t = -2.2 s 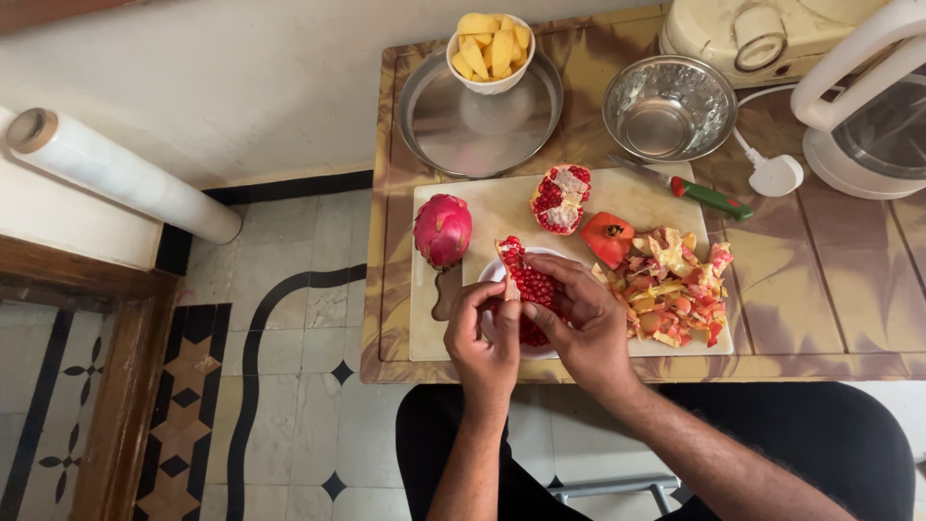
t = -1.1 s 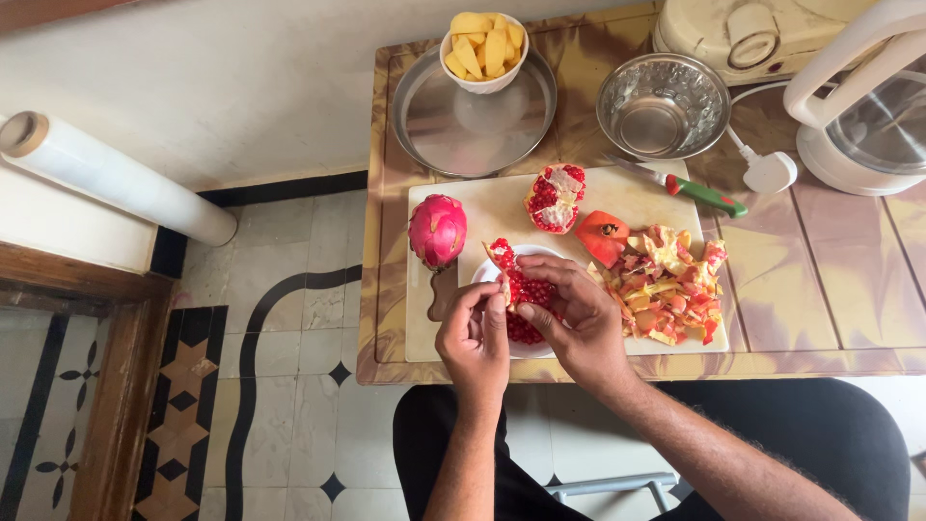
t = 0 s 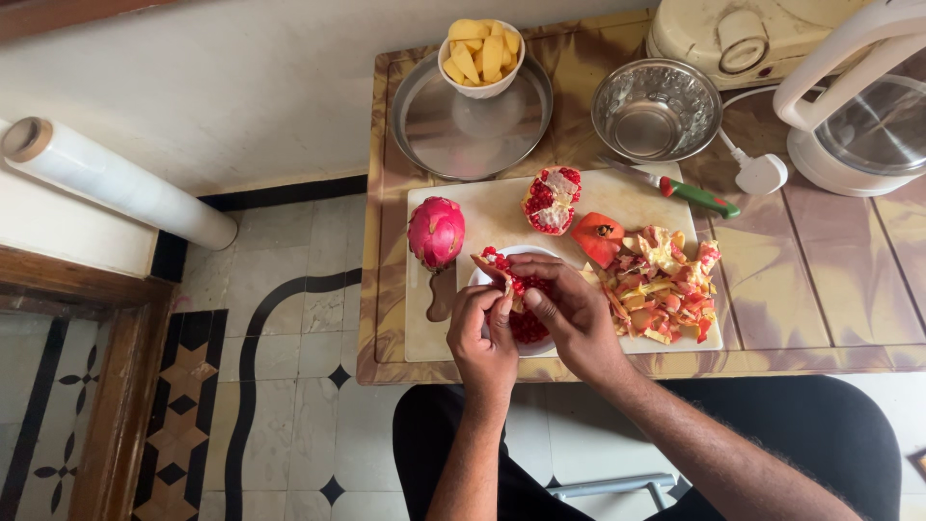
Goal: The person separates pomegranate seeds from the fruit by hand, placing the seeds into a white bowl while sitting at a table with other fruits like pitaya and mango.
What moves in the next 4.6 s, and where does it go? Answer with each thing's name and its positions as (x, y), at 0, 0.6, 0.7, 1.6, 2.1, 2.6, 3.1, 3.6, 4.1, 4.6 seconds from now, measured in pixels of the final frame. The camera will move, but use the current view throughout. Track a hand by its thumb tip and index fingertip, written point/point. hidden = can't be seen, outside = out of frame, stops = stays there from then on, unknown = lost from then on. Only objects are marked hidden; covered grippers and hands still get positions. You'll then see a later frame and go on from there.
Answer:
right hand: (528, 295)/(517, 270) (531, 300)/(518, 273) (528, 296)/(518, 272) (520, 302)/(517, 263) (525, 279)/(516, 259) (522, 277)/(515, 258) (528, 266)/(513, 260) (521, 272)/(511, 262) (514, 274)/(506, 261) (546, 254)/(524, 247)

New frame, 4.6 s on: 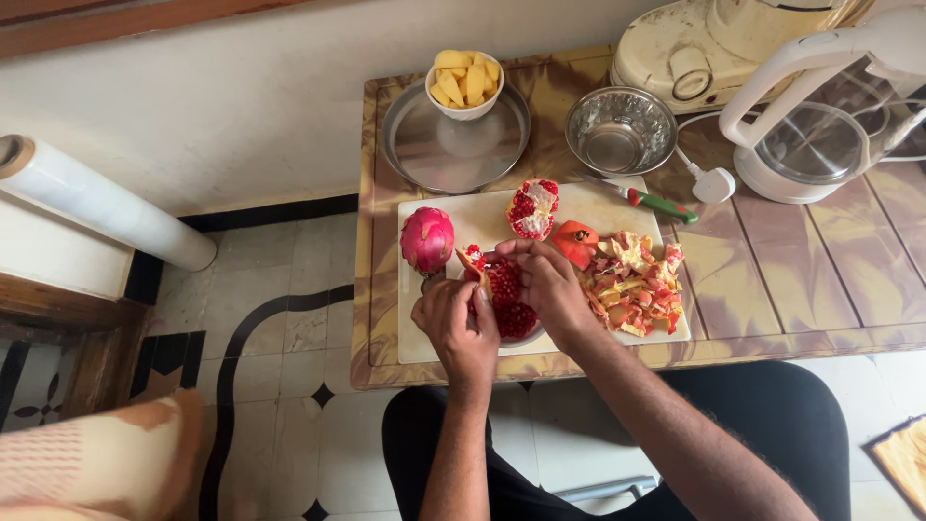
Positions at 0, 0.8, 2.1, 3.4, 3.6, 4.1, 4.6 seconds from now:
right hand: (526, 256)/(505, 251) (507, 255)/(488, 260) (494, 269)/(486, 259) (496, 267)/(489, 268) (508, 252)/(491, 263) (520, 277)/(508, 263) (510, 293)/(501, 271)

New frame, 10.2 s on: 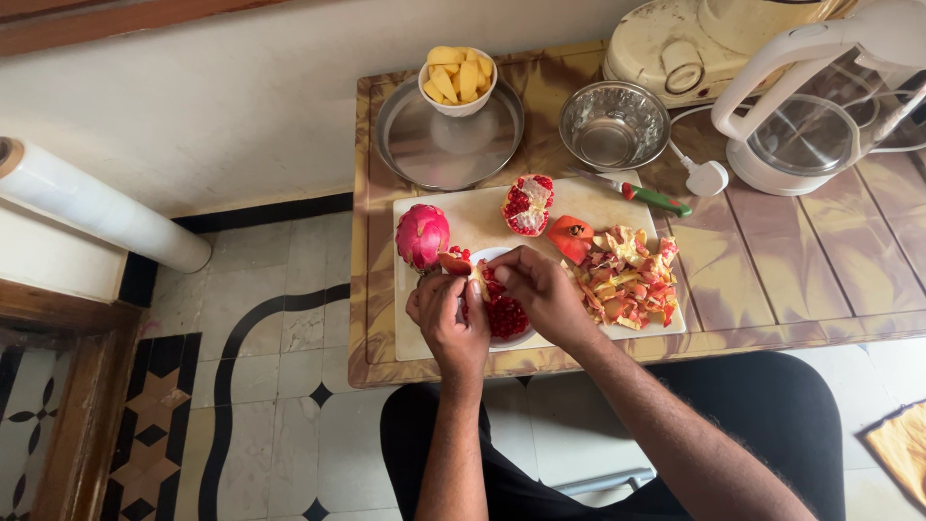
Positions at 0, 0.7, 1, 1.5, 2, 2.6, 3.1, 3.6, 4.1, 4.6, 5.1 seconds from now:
small pomegranate segment: (472, 272) (473, 271) (472, 271) (473, 270) (461, 271) (462, 270) (477, 267) (488, 269) (484, 270) (491, 268) (498, 277)
left hand: (474, 283)/(466, 279) (472, 285)/(467, 277) (474, 285)/(468, 276) (470, 286)/(464, 277) (447, 283)/(442, 273) (448, 280)/(443, 272) (489, 287)/(471, 272) (482, 280)/(477, 273) (483, 285)/(480, 279) (497, 293)/(487, 254) (486, 288)/(483, 265)
right hand: (501, 273)/(495, 270) (513, 259)/(500, 258) (502, 269)/(497, 263) (512, 258)/(501, 260) (498, 280)/(492, 271) (500, 279)/(493, 268) (499, 295)/(492, 256) (510, 281)/(500, 258) (508, 287)/(501, 257) (504, 291)/(499, 259) (514, 281)/(505, 260)

